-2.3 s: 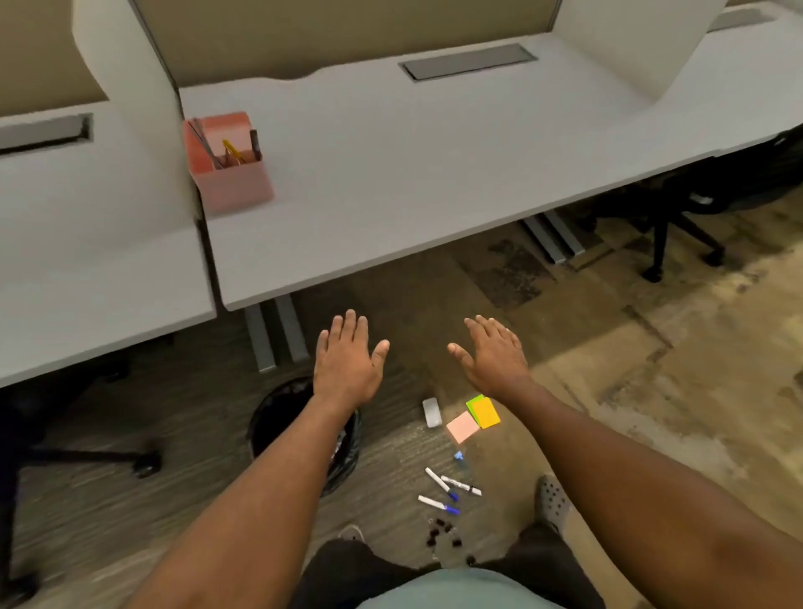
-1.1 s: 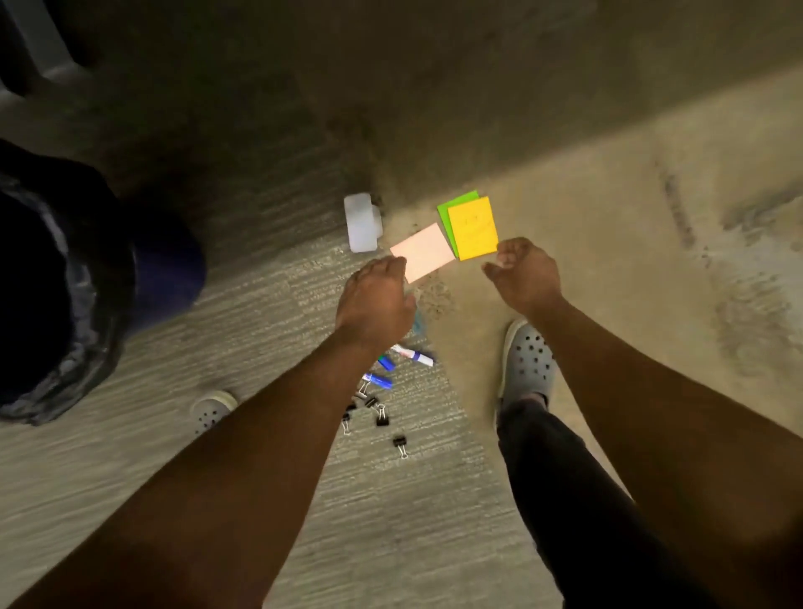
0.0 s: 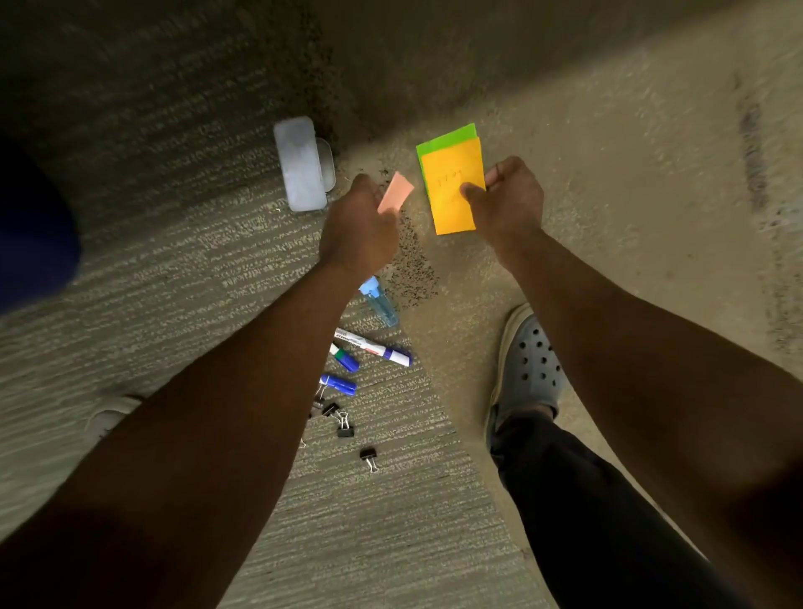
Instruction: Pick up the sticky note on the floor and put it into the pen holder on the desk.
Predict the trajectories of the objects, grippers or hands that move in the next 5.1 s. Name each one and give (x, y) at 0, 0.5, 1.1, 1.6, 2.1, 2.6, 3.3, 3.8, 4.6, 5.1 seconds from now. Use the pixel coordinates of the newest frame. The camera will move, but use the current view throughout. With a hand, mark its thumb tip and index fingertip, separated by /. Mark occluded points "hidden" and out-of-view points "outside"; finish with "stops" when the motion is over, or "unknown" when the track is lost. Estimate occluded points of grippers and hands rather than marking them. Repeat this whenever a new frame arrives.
pink sticky note pad: (395, 193) (197, 332) hidden hidden hidden hidden hidden hidden hidden hidden
yellow sticky note pad: (452, 187) (417, 243) hidden hidden hidden hidden hidden hidden hidden hidden
green sticky note pad: (447, 138) (410, 125) hidden hidden hidden hidden hidden hidden hidden hidden
left hand: (388, 206)/(377, 200) (191, 331)/(174, 320) unknown
right hand: (467, 182)/(487, 178) (427, 244)/(455, 248) unknown

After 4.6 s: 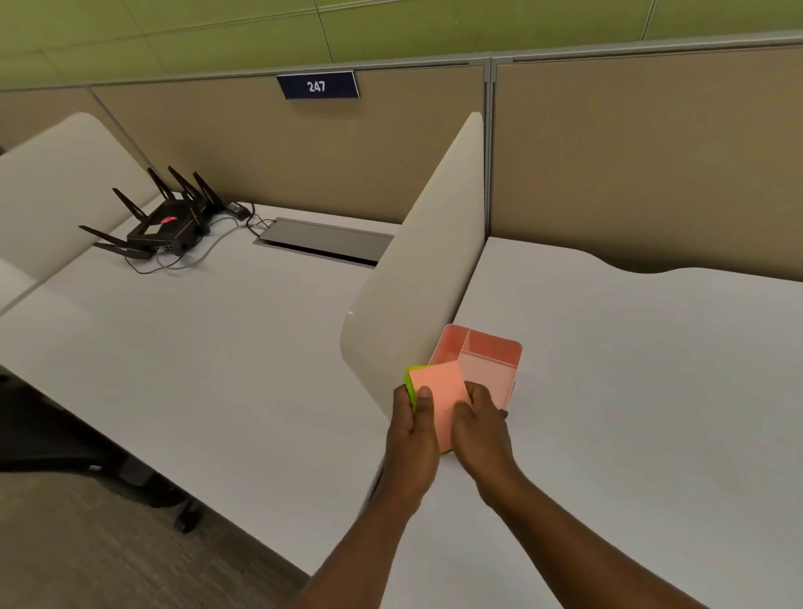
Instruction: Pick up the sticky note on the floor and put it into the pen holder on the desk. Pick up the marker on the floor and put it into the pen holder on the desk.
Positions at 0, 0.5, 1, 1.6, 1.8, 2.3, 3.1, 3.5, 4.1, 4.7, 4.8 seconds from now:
pink sticky note pad: (440, 396) (406, 335) (416, 379) hidden hidden hidden hidden hidden hidden hidden hidden
yellow sticky note pad: hidden (400, 322) (406, 366) (413, 405) stops
green sticky note pad: (412, 383) hidden hidden (424, 394) stops
left hand: (425, 389)/(428, 379) (393, 348)/(389, 342) (412, 394)/(396, 369) (407, 411)/(399, 391) (407, 417)/(405, 392) (403, 484)/(395, 442) outside outside outside outside outside
right hand: (463, 395)/(460, 380) (423, 321)/(417, 321) (430, 364)/(429, 360) (445, 361)/(438, 348) (458, 364)/(452, 351) (451, 464)/(458, 449) outside outside outside outside outside

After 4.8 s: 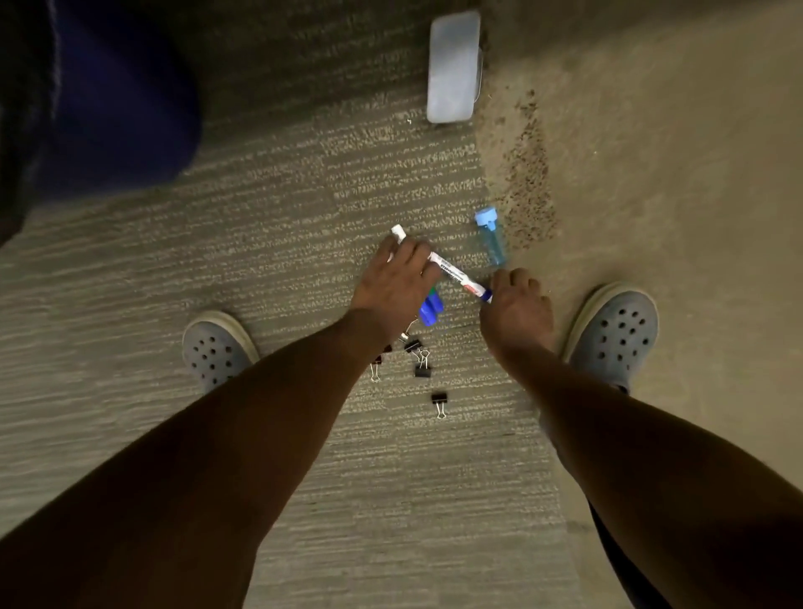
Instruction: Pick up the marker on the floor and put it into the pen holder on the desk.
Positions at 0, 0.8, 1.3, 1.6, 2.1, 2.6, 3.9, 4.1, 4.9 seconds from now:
pair of blue-capped white markers: (424, 296) (290, 234) hidden hidden hidden hidden hidden hidden hidden
white marker with printed label: (459, 276) (454, 301) hidden hidden hidden hidden hidden hidden hidden
left hand: (412, 277)/(427, 261) (290, 309)/(294, 270) unknown
right hand: (494, 294)/(500, 283) (489, 255)/(502, 255) unknown

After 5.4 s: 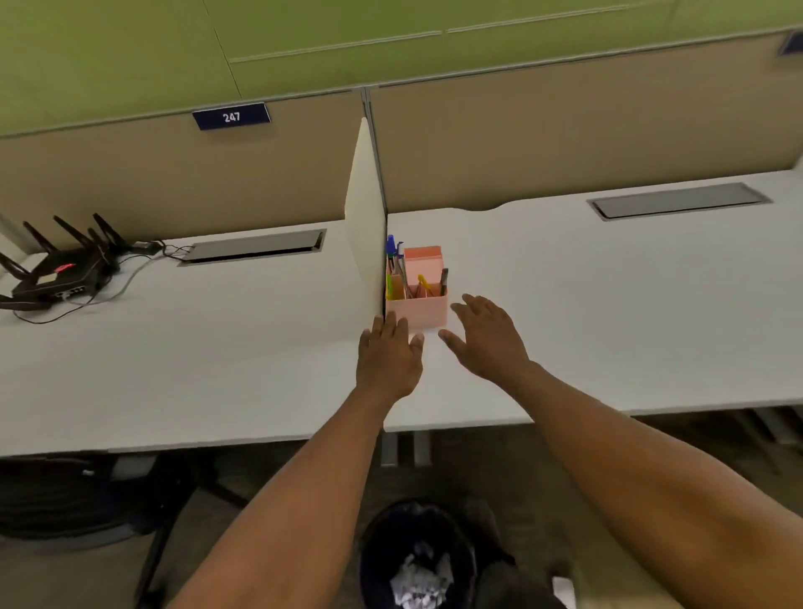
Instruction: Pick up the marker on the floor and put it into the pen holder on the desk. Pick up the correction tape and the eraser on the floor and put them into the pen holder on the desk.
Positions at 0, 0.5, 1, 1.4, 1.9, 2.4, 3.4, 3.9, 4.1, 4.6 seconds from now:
white-grey plastic tape dispenser: (563, 591) (563, 591) (563, 591) (563, 591) (563, 591) (565, 597) outside (443, 558) (425, 482) (421, 310)
small translucent blue correction tape: hidden hidden outside outside outside outside outside (535, 565) (504, 486) (466, 283)
left hand: (417, 335)/(403, 316) (463, 541)/(448, 512) outside outside outside outside/(554, 598) outside (424, 559)/(436, 559) (404, 474)/(412, 464) (408, 299)/(413, 302)
right hand: (440, 332)/(454, 303) (524, 539)/(550, 484) outside/(646, 608) outside outside outside outside (530, 588)/(525, 542) (500, 507)/(500, 466) (459, 292)/(467, 270)

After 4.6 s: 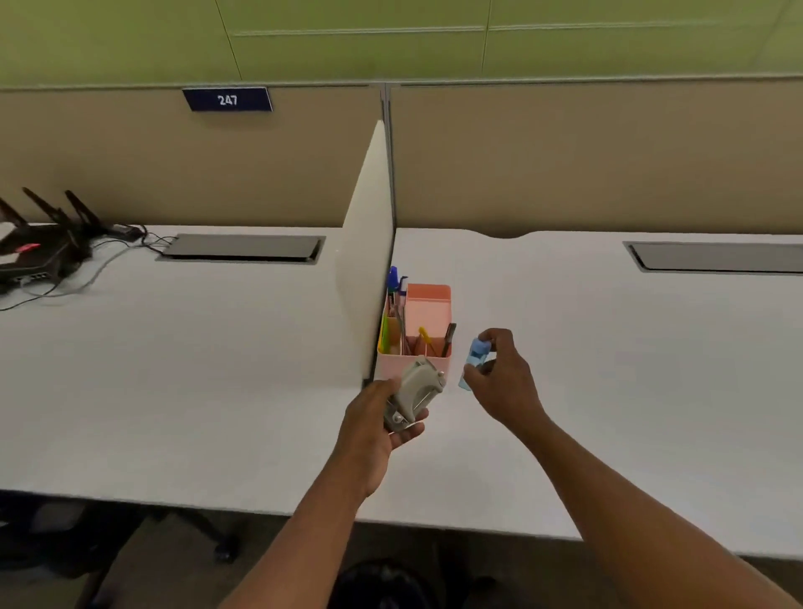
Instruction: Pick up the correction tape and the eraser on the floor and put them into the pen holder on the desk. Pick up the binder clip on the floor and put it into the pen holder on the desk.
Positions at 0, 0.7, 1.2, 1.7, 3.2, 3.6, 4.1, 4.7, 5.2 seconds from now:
white-grey plastic tape dispenser: (415, 392) (436, 278) (436, 310) (440, 314) (436, 312) (436, 312) (436, 312) (436, 312) hidden
small translucent blue correction tape: (476, 359) (470, 253) (446, 267) (445, 286) hidden hidden hidden hidden hidden
left hand: (400, 382)/(406, 380) (443, 277)/(424, 260) (444, 300)/(439, 296) (456, 302)/(434, 288) (423, 388)/(406, 370) (426, 567)/(402, 498) outside outside outside
right hand: (465, 369)/(479, 345) (465, 258)/(474, 242) (439, 275)/(445, 263) (445, 289)/(447, 286) (461, 383)/(468, 373) (467, 597)/(501, 535) outside outside outside

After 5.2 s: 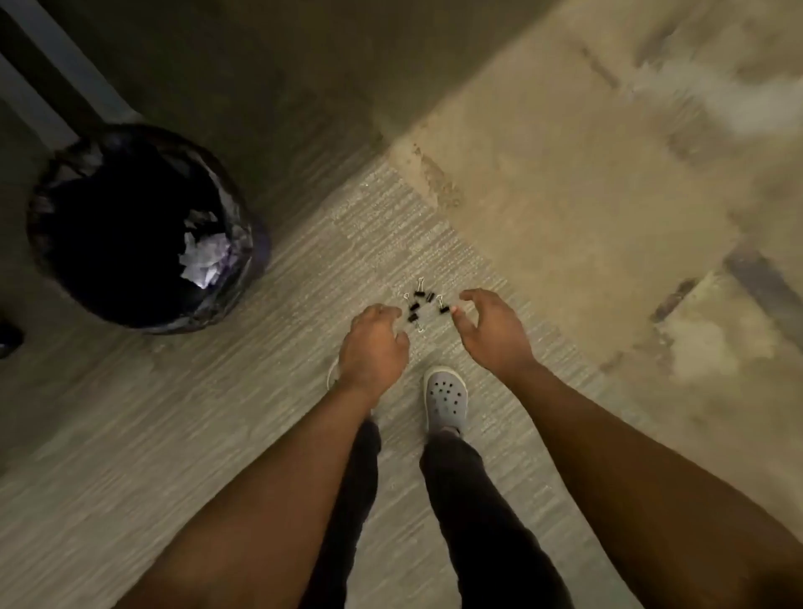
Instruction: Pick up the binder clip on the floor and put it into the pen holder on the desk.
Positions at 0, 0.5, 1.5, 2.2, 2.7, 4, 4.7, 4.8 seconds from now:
bunch of black binder clips: (415, 306) (415, 306) (419, 322) (414, 303) (421, 302) (440, 247) hidden hidden
bunch of black binder clips: (440, 305) (461, 324) (446, 313) (451, 301) (467, 291) (485, 259) hidden hidden
left hand: (401, 332)/(395, 311) (412, 330)/(417, 305) (406, 317)/(408, 320) (407, 301)/(414, 293) (418, 294)/(411, 296) (433, 247)/(434, 254) unknown
right hand: (455, 308)/(462, 298) (454, 334)/(463, 318) (446, 311)/(452, 311) (451, 301)/(447, 299) (474, 275)/(464, 286) (501, 236)/(472, 237) unknown

